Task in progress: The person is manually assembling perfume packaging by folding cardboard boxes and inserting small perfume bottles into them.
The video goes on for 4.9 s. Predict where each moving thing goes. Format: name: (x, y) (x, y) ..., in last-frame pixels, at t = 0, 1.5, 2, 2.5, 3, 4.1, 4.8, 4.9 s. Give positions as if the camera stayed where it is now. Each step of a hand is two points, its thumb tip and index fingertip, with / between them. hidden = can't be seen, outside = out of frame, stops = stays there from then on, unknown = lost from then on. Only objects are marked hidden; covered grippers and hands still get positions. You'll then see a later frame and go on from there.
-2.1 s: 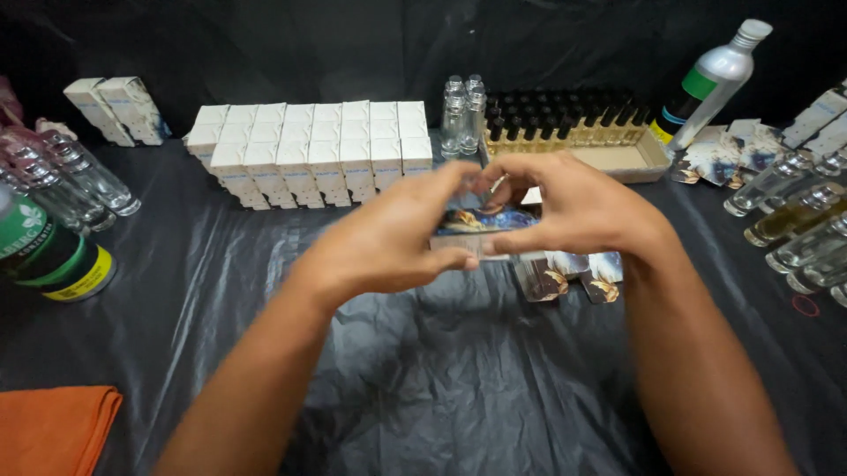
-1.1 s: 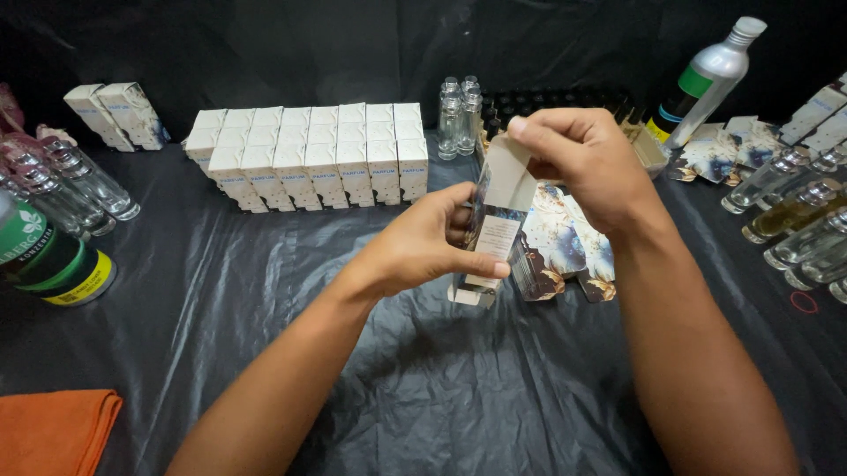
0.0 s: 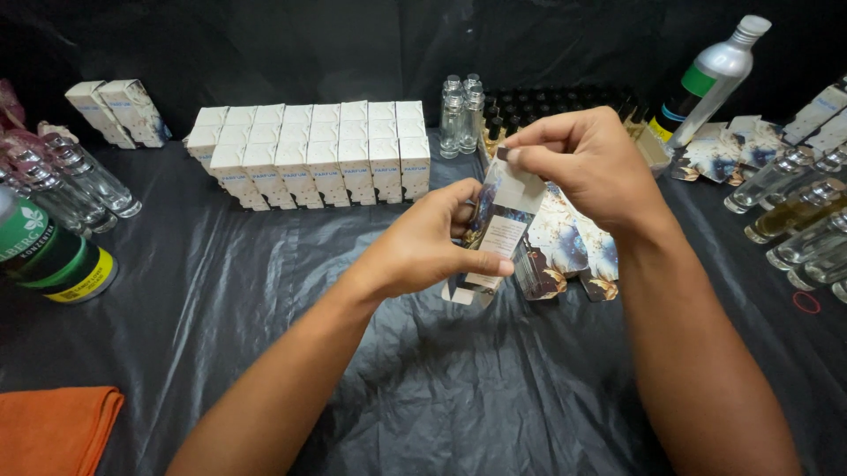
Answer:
white and blue patterned perfume box: (494, 231) (492, 230) (489, 203) (481, 185) (483, 187) (480, 206) (474, 204) (466, 195)
left hand: (513, 275)/(504, 223) (510, 269)/(501, 219) (512, 244)/(471, 140) (501, 219)/(459, 117) (502, 224)/(462, 123) (490, 213)/(464, 159) (487, 204)/(468, 158) (470, 180)/(440, 148)
right hand: (517, 163)/(498, 146) (516, 174)/(501, 142) (555, 97)/(546, 89) (524, 132)/(513, 99) (520, 143)/(512, 122) (502, 153)/(499, 138) (496, 180)/(489, 160) (488, 213)/(475, 139)

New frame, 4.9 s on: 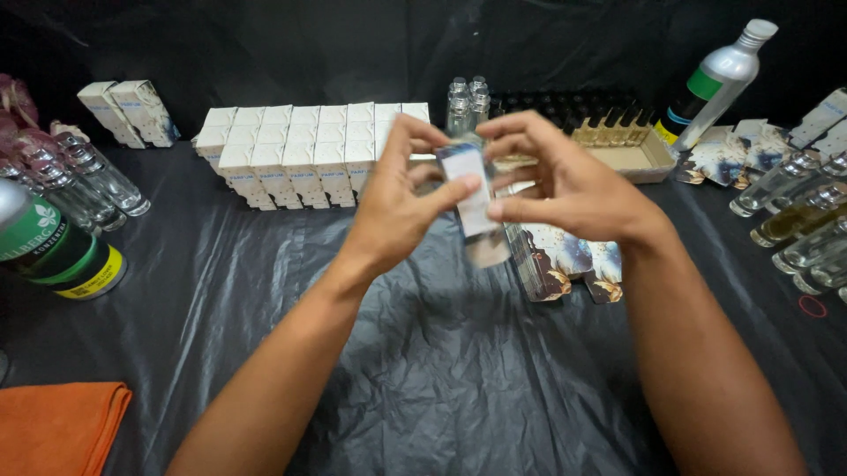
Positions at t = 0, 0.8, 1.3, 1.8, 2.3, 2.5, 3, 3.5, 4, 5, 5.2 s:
white and blue patterned perfume box: (470, 196) (464, 226) (457, 234) (458, 232) (457, 237) (459, 237) (456, 234) (454, 237) (450, 236) stops
small black-capped perfume bottle: hidden hidden (567, 139) (567, 139) (572, 139) (574, 139) (596, 118) (479, 153) (430, 224) hidden hidden
left hand: (474, 180)/(445, 148) (464, 253)/(456, 217) (462, 261)/(451, 210) (462, 258)/(450, 218) (466, 264)/(451, 226) (467, 260)/(454, 224) (468, 258)/(452, 225) (461, 260)/(447, 223) (455, 265)/(437, 228) (456, 265)/(440, 215) (454, 251)/(428, 187)
right hand: (492, 213)/(479, 139) (464, 221)/(465, 136) (464, 233)/(453, 157) (579, 120)/(576, 106) (578, 137)/(570, 122) (570, 136)/(566, 123) (586, 111)/(584, 101) (490, 145)/(492, 125) (451, 219)/(450, 208) (481, 229)/(481, 198) (476, 237)/(464, 205)

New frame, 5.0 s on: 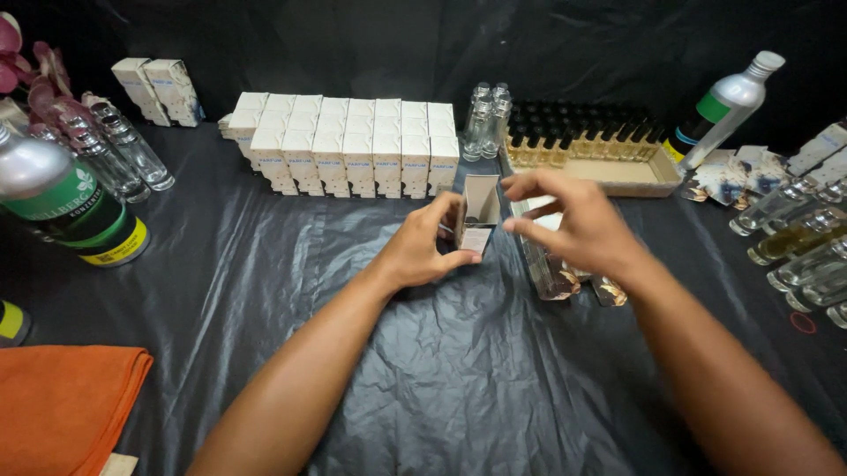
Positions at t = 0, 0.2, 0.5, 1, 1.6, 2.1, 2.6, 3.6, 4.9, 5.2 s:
white and blue patterned perfume box: (475, 234) (474, 236) (475, 238) (472, 235) (471, 232) (472, 223) (464, 222) (203, 149) (226, 169) (221, 167)
left hand: (479, 259)/(467, 211) (479, 245)/(459, 183) (479, 240)/(475, 197) (475, 230)/(476, 208) (476, 232)/(460, 211) (451, 211)/(449, 193) (466, 240)/(455, 188) (216, 173)/(177, 115) (233, 192)/(202, 142) (238, 192)/(216, 145)
right hand: (509, 225)/(512, 196) (503, 232)/(494, 201) (500, 229)/(490, 212) (495, 178)/(489, 171) (485, 220)/(487, 213) (471, 222)/(481, 202) (501, 147)/(491, 164) (530, 133)/(515, 155) (558, 164)/(536, 175) (538, 141)/(518, 176)

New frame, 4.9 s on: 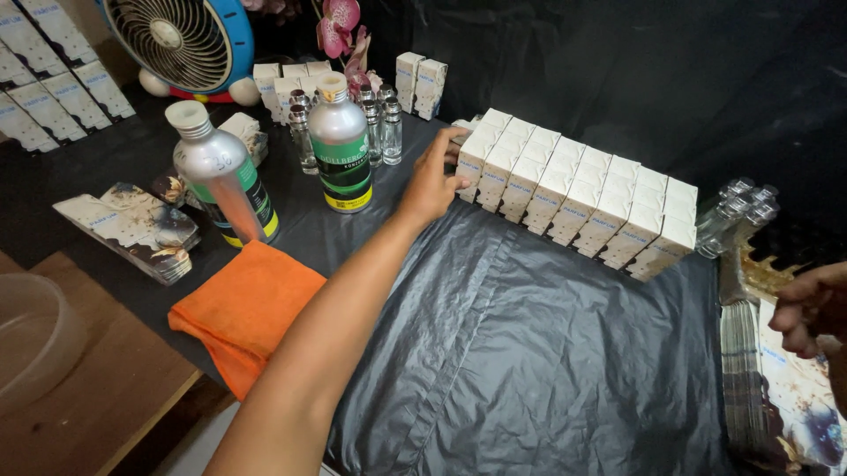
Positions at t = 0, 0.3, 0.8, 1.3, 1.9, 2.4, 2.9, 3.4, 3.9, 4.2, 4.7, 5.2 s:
left hand: (466, 184)/(468, 135) (471, 185)/(478, 141) (477, 184)/(479, 141) (482, 178)/(468, 126) (614, 186)/(608, 167) (826, 253)/(811, 253) outside outside outside/(830, 218) outside (835, 271)/outside (792, 239)/(780, 244)
right hand: (840, 296)/(787, 293) outside/(789, 290) outside/(787, 288) outside/(814, 286) outside/(838, 283) outside (820, 407)/outside outside (837, 263)/outside (832, 268)/outside (807, 295)/outside (788, 250)/outside

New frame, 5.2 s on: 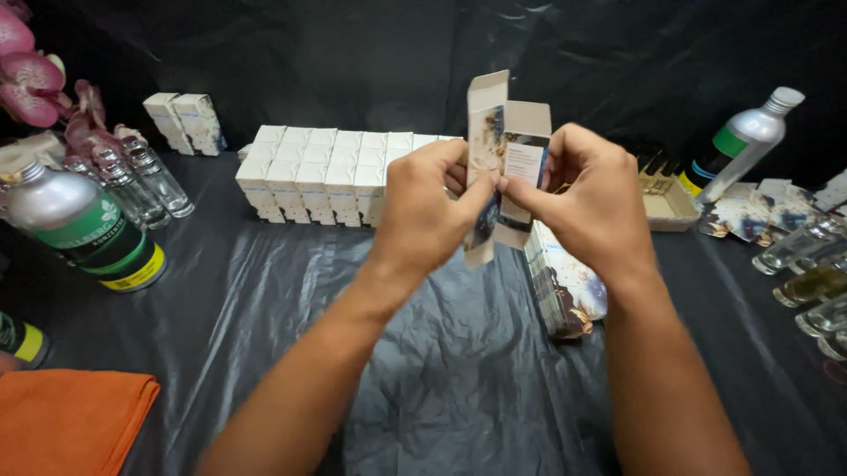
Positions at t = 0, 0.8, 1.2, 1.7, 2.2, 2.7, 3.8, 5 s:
white and blue patterned perfume box: (506, 169) (490, 164) (476, 147) (488, 149) (487, 188) (505, 237) (497, 243) (493, 242)
left hand: (492, 174)/(486, 181) (486, 158)/(470, 152) (479, 152)/(448, 145) (483, 151)/(462, 106) (495, 205)/(491, 163) (514, 254)/(511, 209) (509, 257)/(508, 214) (504, 256)/(507, 214)
right hand: (501, 182)/(549, 174) (513, 176)/(534, 171) (491, 178)/(508, 166) (506, 178)/(514, 163) (584, 117)/(540, 141) (551, 138)/(535, 166) (544, 185)/(532, 170) (542, 196)/(528, 163)

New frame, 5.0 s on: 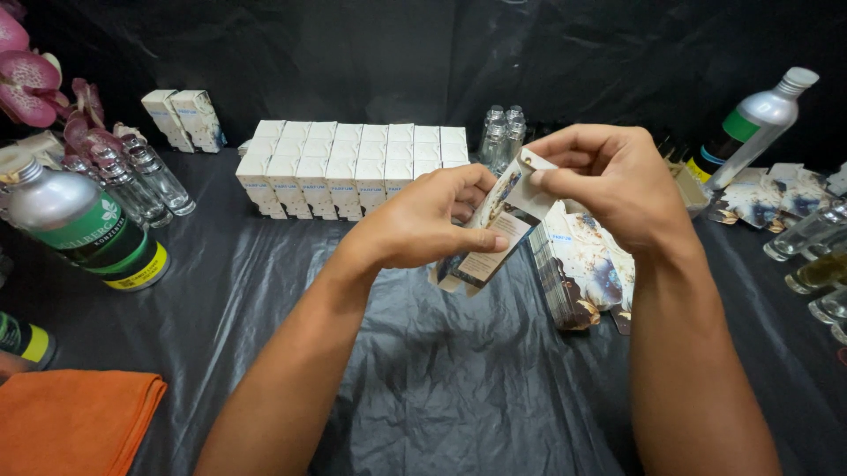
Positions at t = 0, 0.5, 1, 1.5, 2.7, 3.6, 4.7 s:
white and blue patterned perfume box: (494, 230) (495, 193) (505, 210) (492, 218) (507, 242) (501, 238) (504, 214)
left hand: (505, 243)/(506, 201) (498, 201)/(490, 160) (508, 221)/(488, 125) (503, 244)/(505, 210) (527, 264)/(522, 222) (521, 258)/(518, 215) (523, 239)/(511, 188)
right hand: (542, 182)/(527, 149) (534, 172)/(525, 129) (515, 229)/(502, 185) (579, 115)/(541, 133) (523, 160)/(530, 170) (549, 177)/(527, 160) (557, 138)/(548, 125)

